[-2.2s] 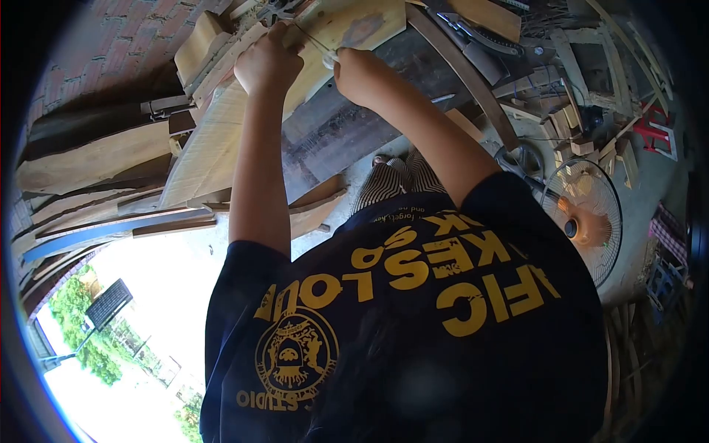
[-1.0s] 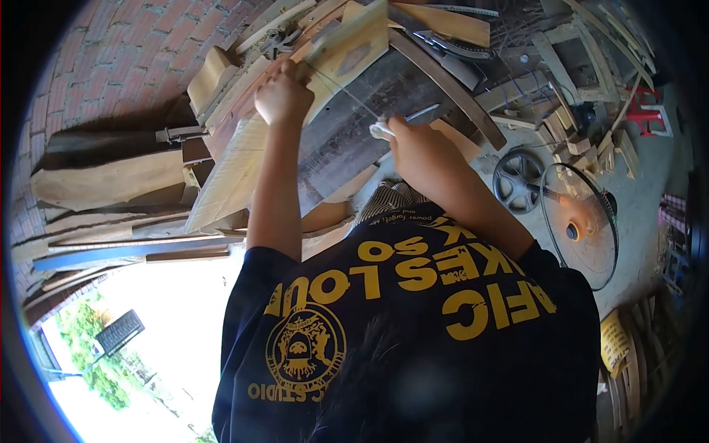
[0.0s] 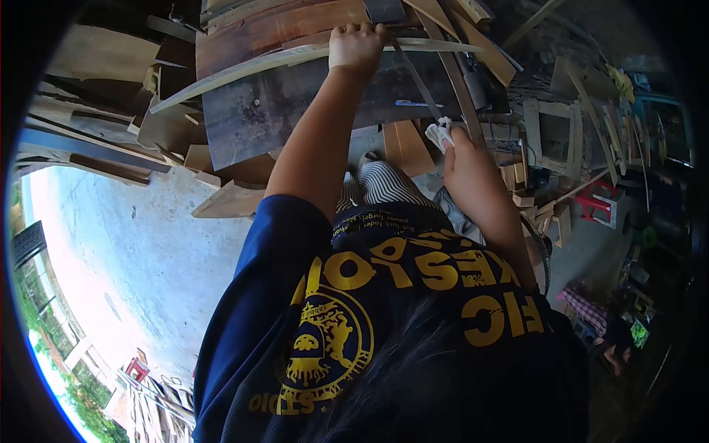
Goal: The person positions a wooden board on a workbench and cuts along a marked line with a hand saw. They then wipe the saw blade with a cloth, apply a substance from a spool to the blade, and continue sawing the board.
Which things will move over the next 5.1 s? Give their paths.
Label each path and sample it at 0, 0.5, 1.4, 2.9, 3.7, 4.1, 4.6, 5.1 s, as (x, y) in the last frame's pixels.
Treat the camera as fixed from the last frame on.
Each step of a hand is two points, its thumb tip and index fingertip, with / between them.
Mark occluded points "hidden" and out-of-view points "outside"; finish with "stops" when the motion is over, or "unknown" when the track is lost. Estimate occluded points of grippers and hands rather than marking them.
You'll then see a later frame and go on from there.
pale live-edge wooden board: (310, 53) (320, 52) (311, 38) (306, 27) (327, 30) (319, 30) (314, 34) (319, 38)
saw blade with cloth-wrapped grip: (421, 86) (536, 123) (467, 126) (445, 127) (448, 131) (449, 131) (435, 123) (407, 41)
left hand: (370, 45)/(375, 33) (376, 47)/(373, 32) (378, 26)/(369, 16) (375, 17)/(364, 3) (368, 7)/outside (366, 7)/outside (353, 10)/outside (355, 13)/outside
right hand: (447, 146)/(452, 148) (534, 206)/(527, 206) (484, 190)/(480, 190) (460, 174)/(461, 178) (461, 175)/(462, 178) (461, 175)/(463, 179) (452, 170)/(454, 173) (415, 95)/(421, 96)

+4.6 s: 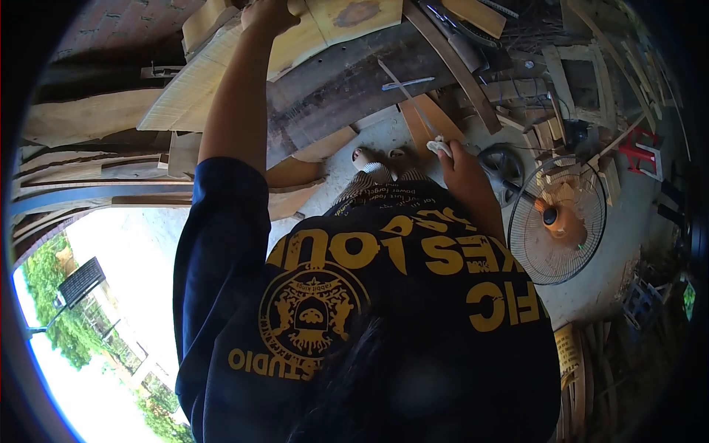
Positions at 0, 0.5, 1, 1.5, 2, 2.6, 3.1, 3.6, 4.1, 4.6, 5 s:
pale live-edge wooden board: (269, 53) (275, 56) (317, 97) (325, 109) (322, 111) (315, 101) (296, 62) (282, 52) (279, 55) (279, 49) (279, 48)
saw blade with cloth-wrapped grip: (412, 104) (339, 33) (425, 78) (402, 113) (390, 116) (399, 84) (351, 55) (328, 31) (317, 32) (326, 25) (318, 27)
left hand: (296, 16)/outside (299, 19)/(287, 3) (345, 109)/(345, 99) (357, 120)/(355, 108) (358, 120)/(355, 109) (347, 113)/(348, 100) (309, 60)/(317, 49) (305, 28)/(297, 20) (311, 22)/(298, 18) stops
right hand: (440, 151)/(447, 153) (367, 87)/(378, 84) (440, 142)/(443, 138) (432, 169)/(437, 163) (414, 166)/(419, 161) (421, 147)/(425, 140) (385, 113)/(392, 103) (357, 76)/(363, 67) (343, 76)/(354, 62) (349, 72)/(357, 59) (343, 75)/(349, 63)

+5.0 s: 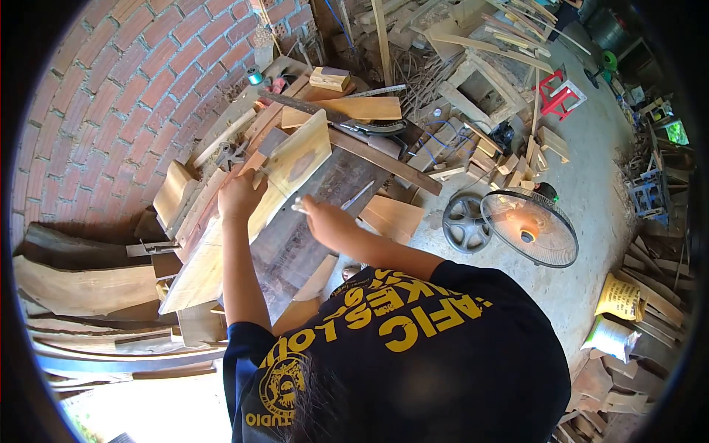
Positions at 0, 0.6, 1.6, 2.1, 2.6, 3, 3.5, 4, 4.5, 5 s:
pale live-edge wooden board: (253, 210) (252, 212) (248, 217) (249, 218) (248, 214) (243, 213) (250, 216) (237, 235) (233, 226) (233, 220)
saw blade with cloth-wrapped grip: (275, 185) (277, 186) (271, 182) (277, 186) (274, 182) (281, 191) (297, 202) (295, 197) (300, 214) (269, 41)
left hand: (265, 179)/(253, 180) (264, 179)/(252, 180) (265, 184)/(255, 179) (265, 187)/(255, 182) (261, 190)/(251, 182) (261, 189)/(245, 182) (265, 193)/(256, 190) (263, 195)/(260, 195) (258, 183)/(256, 184) (253, 184)/(255, 185)
right hand: (309, 215)/(309, 204) (320, 229)/(319, 219) (314, 223)/(315, 213) (315, 221)/(317, 213) (308, 211)/(308, 206) (319, 223)/(319, 217) (338, 234)/(337, 225) (337, 225)/(340, 220) (368, 237)/(366, 227) (299, 80)/(307, 74)

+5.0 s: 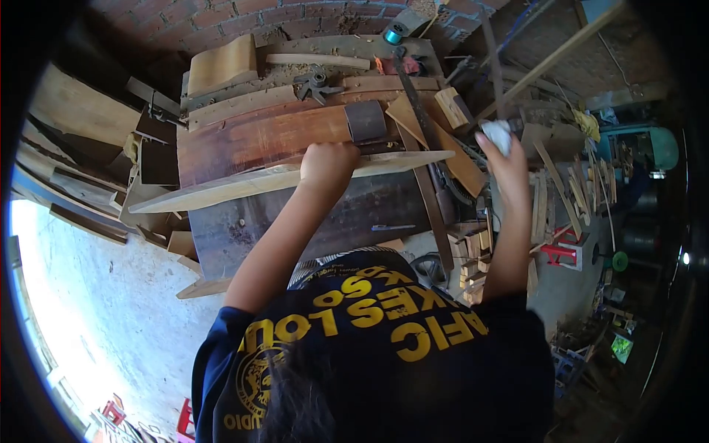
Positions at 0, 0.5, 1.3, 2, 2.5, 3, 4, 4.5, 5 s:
pale live-edge wooden board: (290, 177) (297, 161) (302, 178) (295, 189) (295, 191) (295, 191) (295, 191) (326, 184) (316, 171)
saw blade with cloth-wrapped grip: (495, 72) (399, 5) outside (433, 71) (413, 88) (408, 87) (409, 72) (475, 44) (423, 25)
spool of teal thread: (393, 35) (393, 37) (403, 39) (368, 146) (363, 144) (363, 137) (368, 122) (449, 48) (414, 43)
left hand: (343, 162)/(343, 164) (342, 150)/(339, 151) (348, 167)/(344, 163) (365, 162)/(334, 138) (362, 162)/(336, 149) (361, 153)/(335, 142) (358, 150)/(342, 127) (370, 161)/(355, 147) (364, 147)/(351, 140)
right hand: (481, 136)/(485, 131) (392, 32)/(404, 27) (412, 50)/(413, 33) (378, 161)/(376, 128) (373, 160)/(371, 125) (368, 158)/(377, 111) (375, 132)/(374, 110) (452, 50)/(459, 46) (412, 39)/(427, 35)

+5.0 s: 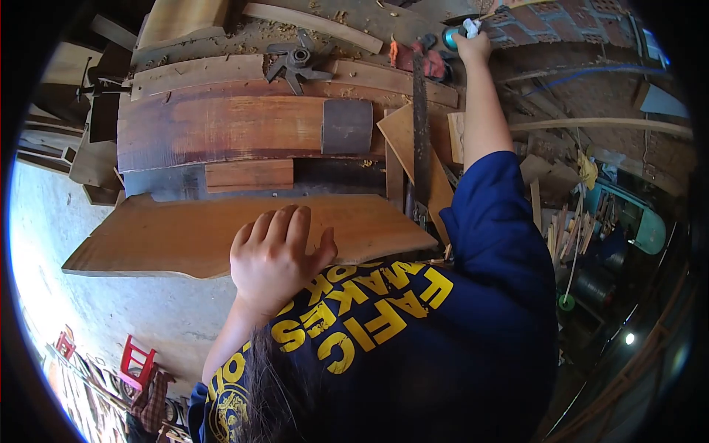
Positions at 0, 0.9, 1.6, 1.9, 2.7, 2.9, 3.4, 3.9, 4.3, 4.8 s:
pale live-edge wooden board: (253, 230) (245, 221) (225, 233) (215, 229) (230, 241) (235, 235) (245, 231) (246, 220) (245, 212) (248, 217)
saw blade with cloth-wrapped grip: (474, 22) (469, 27) (415, 183) (334, 234) (320, 274) (318, 257) (318, 235) (318, 239) (325, 285) (320, 271)
left hand: (320, 226)/(302, 213) (313, 206)/(298, 203) (321, 238)/(315, 216) (301, 236)/(287, 217) (290, 237)/(296, 219) (290, 232)/(292, 212) (288, 226)/(295, 203) (288, 220)/(291, 191) (288, 214)/(288, 186) (289, 219)/(285, 193)
right hand: (451, 34)/(472, 35) (442, 40)/(462, 41) (396, 273)/(383, 264) (333, 310)/(338, 294) (316, 318)/(327, 306) (315, 304)/(326, 292) (313, 289)/(322, 279) (316, 292)/(323, 281) (325, 331)/(332, 319) (317, 320)/(322, 309)

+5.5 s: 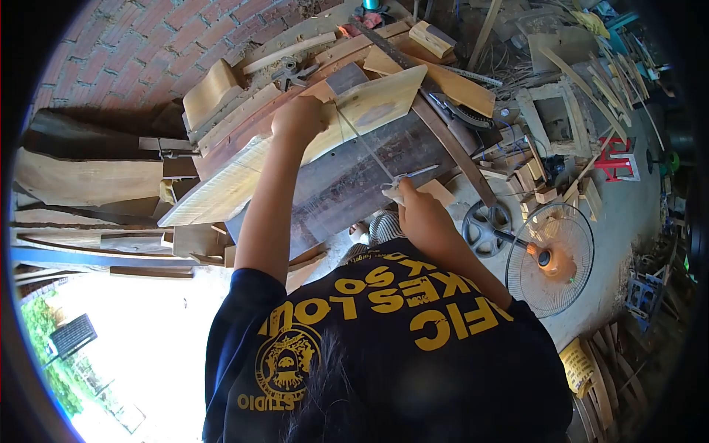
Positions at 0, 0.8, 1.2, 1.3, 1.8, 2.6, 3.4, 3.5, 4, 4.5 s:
saw blade with cloth-wrapped grip: (364, 144) (336, 112) (339, 117) (337, 113) (337, 113) (366, 149) (346, 120) stops
right hand: (398, 205)/(401, 189) (369, 162)/(370, 154) (370, 169)/(372, 161) (367, 162)/(371, 155) (367, 159)/(369, 155) (396, 207)/(399, 194) (376, 171)/(377, 158) (376, 171)/(377, 160) (371, 165)/(372, 155) (376, 166)/(376, 153)

